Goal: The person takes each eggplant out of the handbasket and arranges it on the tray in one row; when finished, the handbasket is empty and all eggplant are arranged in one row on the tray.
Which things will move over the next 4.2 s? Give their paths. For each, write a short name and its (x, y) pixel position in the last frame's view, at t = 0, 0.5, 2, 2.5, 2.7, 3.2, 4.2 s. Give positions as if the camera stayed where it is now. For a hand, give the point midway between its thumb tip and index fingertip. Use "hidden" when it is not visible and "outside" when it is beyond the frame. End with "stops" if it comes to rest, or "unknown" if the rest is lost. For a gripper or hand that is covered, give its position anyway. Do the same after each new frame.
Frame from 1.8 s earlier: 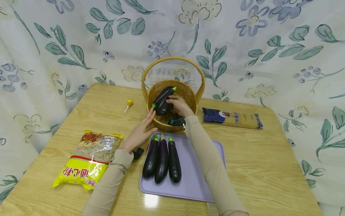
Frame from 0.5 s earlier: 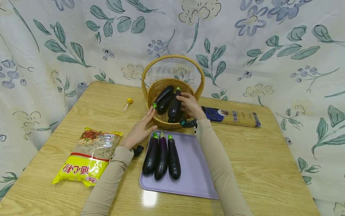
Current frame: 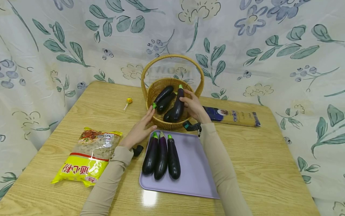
dark purple eggplant: (178, 104) (180, 108) (186, 129) (187, 141) (187, 146) (186, 151) (183, 157)
right hand: (179, 93) (181, 95) (185, 115) (184, 125) (183, 131) (183, 138) (184, 135)

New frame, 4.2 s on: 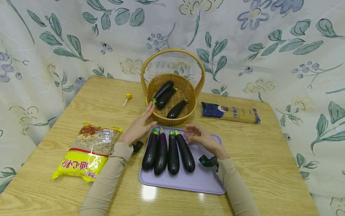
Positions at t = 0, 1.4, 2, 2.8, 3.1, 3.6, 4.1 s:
dark purple eggplant: (177, 109) (177, 109) (177, 109) (172, 108) (173, 108) (169, 107) (166, 104)
right hand: (184, 132) (181, 95) (175, 95) (173, 96) (175, 96) (168, 97) (162, 101)

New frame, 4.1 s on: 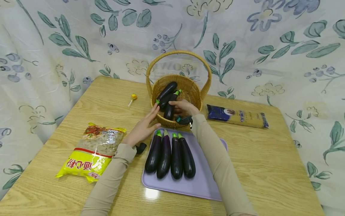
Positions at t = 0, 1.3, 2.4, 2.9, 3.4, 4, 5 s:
dark purple eggplant: (171, 107) (179, 100) (189, 107) (197, 113) (203, 126) (203, 139) (202, 153)
right hand: (167, 103) (179, 90) (188, 96) (194, 102) (197, 117) (196, 131) (196, 143)

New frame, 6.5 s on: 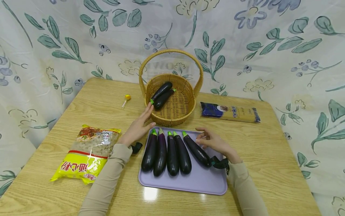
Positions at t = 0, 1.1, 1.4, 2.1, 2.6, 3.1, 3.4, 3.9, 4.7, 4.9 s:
right hand: (192, 135) (184, 103) (180, 99) (177, 92) (173, 91) (170, 91) (168, 92) (165, 93) stops

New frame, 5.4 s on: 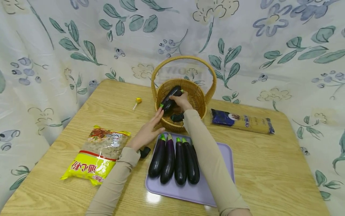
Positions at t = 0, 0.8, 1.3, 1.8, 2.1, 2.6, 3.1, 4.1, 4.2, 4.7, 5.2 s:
dark purple eggplant: (172, 101) (182, 98) (190, 105) (203, 118) (211, 122) (218, 134) (220, 146) (217, 158) (216, 158) (215, 161) (214, 162)
right hand: (174, 94) (184, 86) (190, 92) (202, 104) (210, 109) (217, 121) (217, 133) (211, 144) (211, 145) (210, 149) (212, 143)

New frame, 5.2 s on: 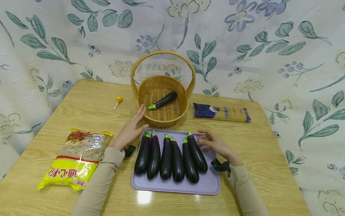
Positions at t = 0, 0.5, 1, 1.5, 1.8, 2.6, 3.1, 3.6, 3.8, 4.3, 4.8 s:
right hand: (195, 136) (192, 125) (182, 107) (172, 98) (170, 95) (168, 91) (167, 89) (164, 85) (161, 85) (160, 86) (159, 89)

